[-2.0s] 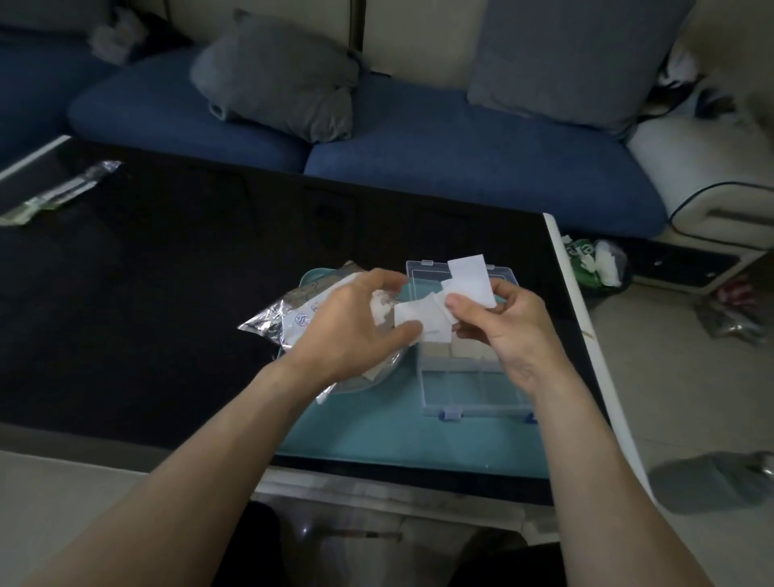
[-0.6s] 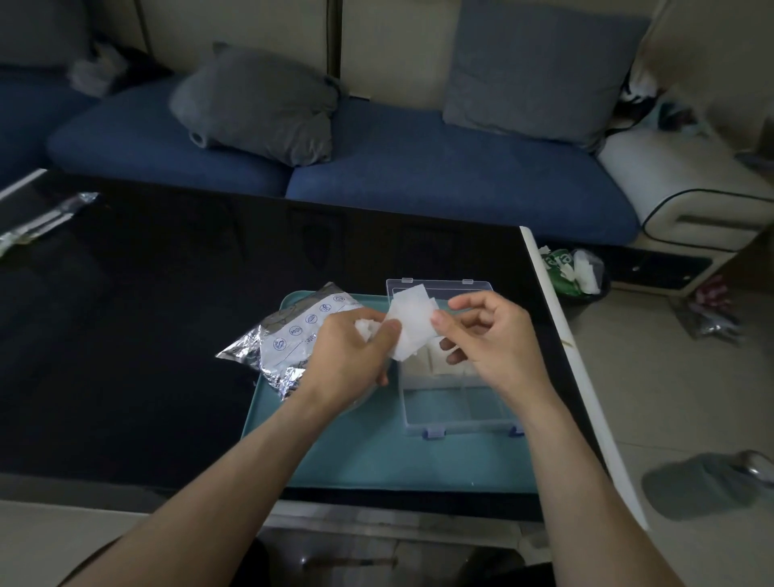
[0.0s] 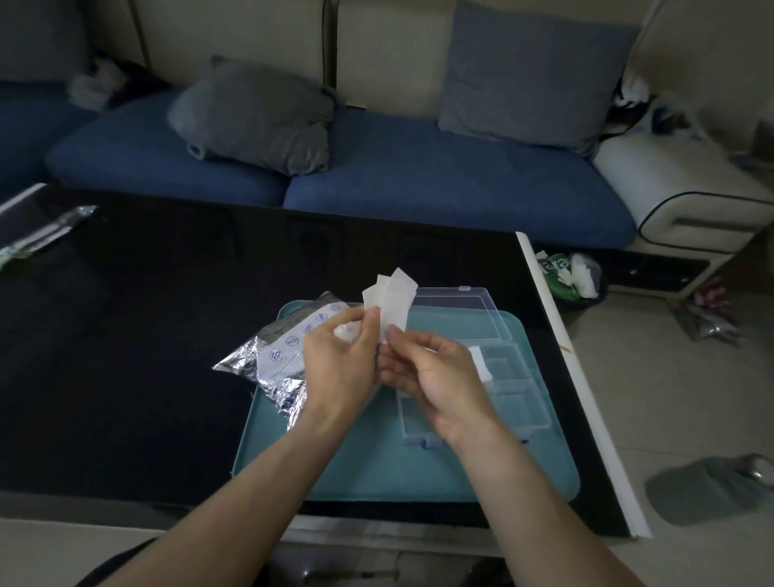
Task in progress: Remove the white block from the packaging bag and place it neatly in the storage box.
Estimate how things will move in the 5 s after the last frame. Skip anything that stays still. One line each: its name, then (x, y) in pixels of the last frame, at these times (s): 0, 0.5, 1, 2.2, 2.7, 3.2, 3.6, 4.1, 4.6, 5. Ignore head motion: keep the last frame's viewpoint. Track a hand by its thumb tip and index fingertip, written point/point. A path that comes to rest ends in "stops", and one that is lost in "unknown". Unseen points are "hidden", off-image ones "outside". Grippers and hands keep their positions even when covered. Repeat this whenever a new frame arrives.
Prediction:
stack of white square pads: (389, 303) (396, 311) (403, 324) (384, 368) (390, 362) (391, 362) (388, 372) (392, 363) (390, 379) (391, 381)
left hand: (375, 307)/(381, 316) (380, 310)/(389, 340) (382, 310)/(388, 326) (423, 356)/(430, 351) (433, 365)/(434, 356) (435, 365)/(435, 352) (425, 362)/(424, 353) (431, 375)/(424, 356) (420, 360)/(425, 354) (424, 354)/(426, 349)
right hand: (385, 329)/(385, 340) (402, 323)/(415, 308) (419, 320)/(424, 313) (365, 413)/(374, 315) (373, 409)/(382, 327) (376, 408)/(387, 328) (371, 416)/(373, 334) (386, 400)/(379, 315) (368, 410)/(365, 320) (369, 411)/(380, 314)

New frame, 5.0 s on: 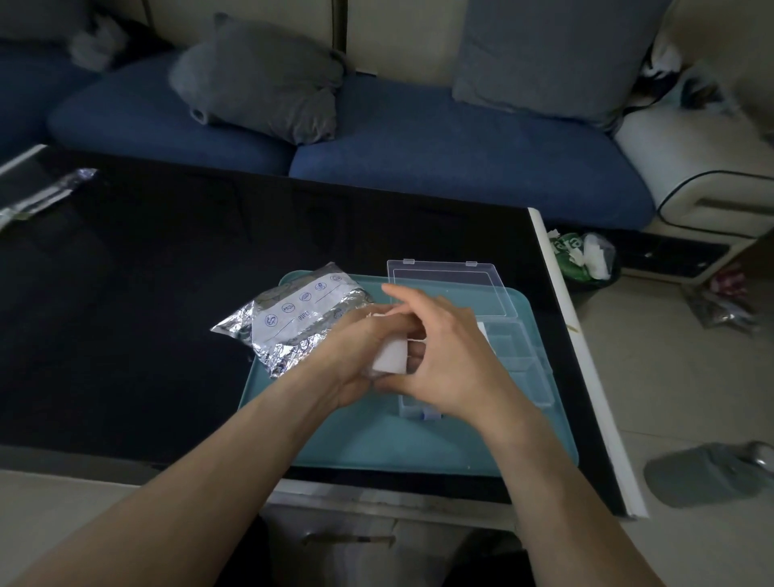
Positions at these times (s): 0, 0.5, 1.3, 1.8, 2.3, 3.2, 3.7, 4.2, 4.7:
stack of white square pads: (389, 351) (396, 356) (416, 371) (444, 366) (499, 321) (478, 334) (473, 338) (468, 342) (462, 342)
left hand: (425, 325)/(427, 320) (437, 344)/(420, 311) (452, 373)/(468, 352) (447, 394)/(483, 369) (439, 358)/(454, 327) (444, 383)/(450, 343) (445, 384)/(451, 345) (445, 385)/(450, 346) (446, 377)/(447, 362)
right hand: (366, 380)/(381, 282) (367, 386)/(375, 313) (425, 370)/(412, 313) (453, 373)/(443, 345) (512, 303)/(501, 289) (490, 319)/(491, 310) (477, 326)/(492, 314) (469, 345)/(462, 324) (476, 343)/(457, 343)

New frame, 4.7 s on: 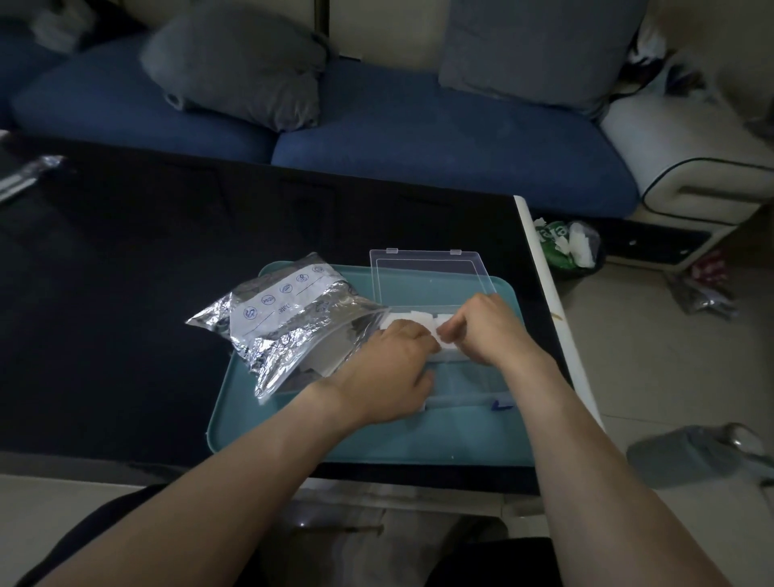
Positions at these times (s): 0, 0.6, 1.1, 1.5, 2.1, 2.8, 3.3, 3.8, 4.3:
silver foil packaging bag: (295, 323) (309, 316) (291, 315) (290, 313) (292, 316) (268, 308) stops
stack of white square pads: hidden hidden hidden (318, 344) (341, 314) (387, 296) (385, 295) (390, 292) (395, 301)
left hand: (428, 367)/(430, 353) (332, 333)/(316, 298) (282, 284)/(288, 294) (283, 281)/(289, 294) (291, 285)/(291, 300) (385, 302)/(382, 305) (376, 277)/(393, 289) (377, 283)/(393, 296) (387, 292)/(394, 311)
right hand: (460, 333)/(442, 333) (475, 289)/(466, 276) (327, 361)/(326, 306) (302, 367)/(305, 324) (341, 314)/(347, 312) (389, 284)/(362, 292) (398, 299)/(418, 286) (420, 289)/(429, 267) (407, 288)/(427, 263)

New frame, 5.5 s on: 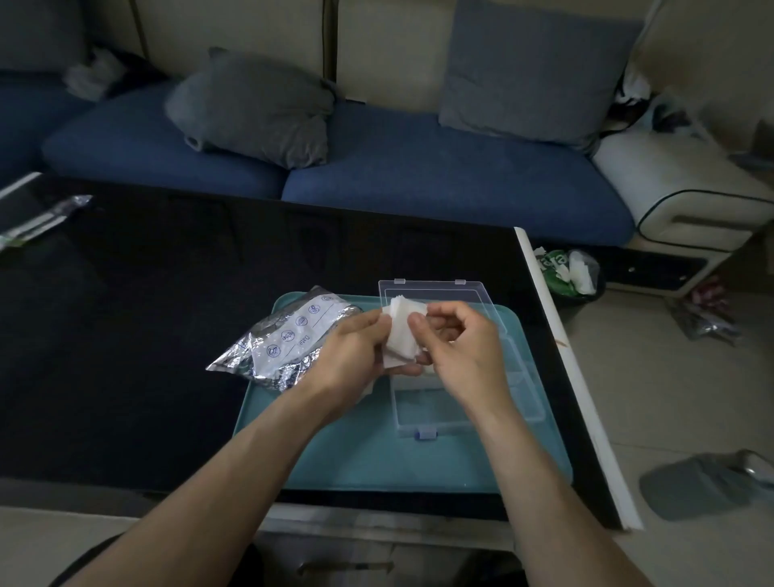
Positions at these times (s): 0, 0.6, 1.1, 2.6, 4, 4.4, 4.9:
silver foil packaging bag: (290, 338) (290, 338) (290, 338) (290, 338) (290, 338) (290, 338) (323, 349)
stack of white square pads: (403, 330) (407, 342) (383, 340) (398, 378) (494, 361) stops
left hand: (389, 318)/(417, 325) (393, 321)/(413, 341) (415, 324)/(428, 327) (435, 387)/(442, 361) (431, 394)/(435, 370) (429, 364)/(436, 360) (359, 354)/(340, 318)
right hand: (410, 316)/(421, 309) (420, 335)/(425, 321) (392, 345)/(390, 296) (403, 401)/(388, 333) (502, 343)/(496, 342) (511, 340)/(497, 340) (471, 312)/(456, 297)

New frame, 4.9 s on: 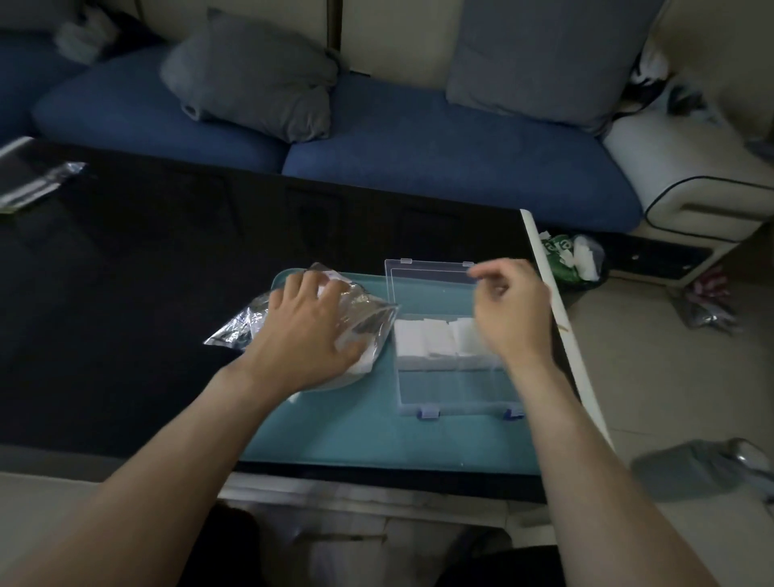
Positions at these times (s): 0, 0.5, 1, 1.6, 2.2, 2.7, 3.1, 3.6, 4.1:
silver foil packaging bag: (324, 324) (314, 325) (306, 322) (311, 344) (329, 362) (330, 361) (323, 359) (319, 352) (333, 339)
stack of white square pads: hidden hidden hidden hidden hidden (374, 318) (361, 319) (368, 311) (427, 320)
left hand: (360, 332)/(341, 295) (301, 291)/(306, 305) (299, 286)/(296, 307) (307, 289)/(305, 308) (347, 300)/(343, 312) (334, 301)/(333, 311) (324, 299)/(322, 308) (323, 296)/(312, 292) (337, 303)/(319, 279)
right hand: (475, 293)/(460, 277) (352, 364)/(343, 320) (315, 333)/(329, 330) (352, 309)/(352, 321) (373, 308)/(370, 314) (360, 321)/(358, 325) (360, 331)/(363, 323) (379, 324)/(386, 321) (442, 324)/(452, 320)

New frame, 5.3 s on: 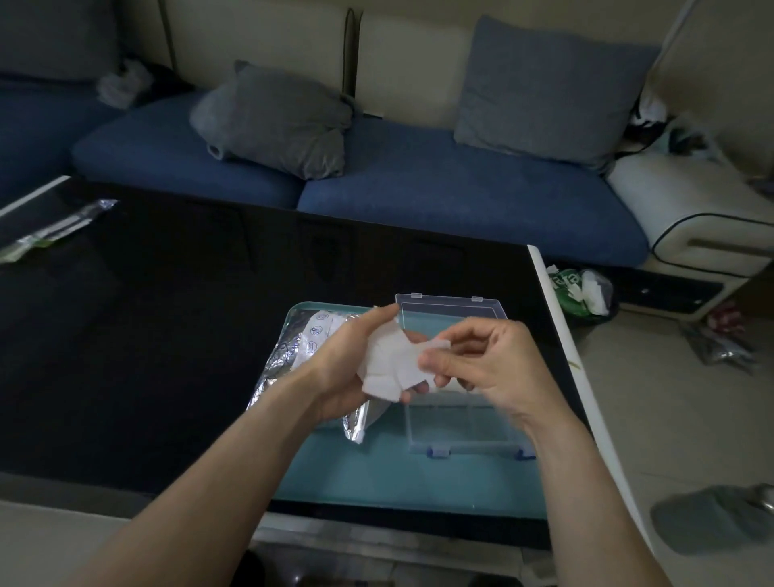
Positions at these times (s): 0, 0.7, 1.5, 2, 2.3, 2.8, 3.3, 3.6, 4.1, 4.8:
stack of white square pads: (398, 362) (396, 362) (396, 371) (396, 362) (403, 369) (397, 365) (397, 357) (402, 351) (396, 346) (395, 361)
left hand: (405, 309)/(435, 353) (409, 317)/(431, 370) (418, 348)/(438, 369) (417, 338)/(429, 356) (410, 329)/(438, 363) (409, 340)/(422, 358) (404, 329)/(416, 361) (396, 320)/(415, 346) (397, 311)/(423, 340) (400, 318)/(427, 358)
right hand: (419, 366)/(428, 350) (429, 334)/(429, 330) (425, 343)/(422, 339) (467, 317)/(459, 318) (429, 349)/(428, 349) (406, 361)/(424, 345) (404, 351)/(418, 339) (436, 333)/(439, 326) (415, 331)/(425, 326) (407, 357)/(419, 348)

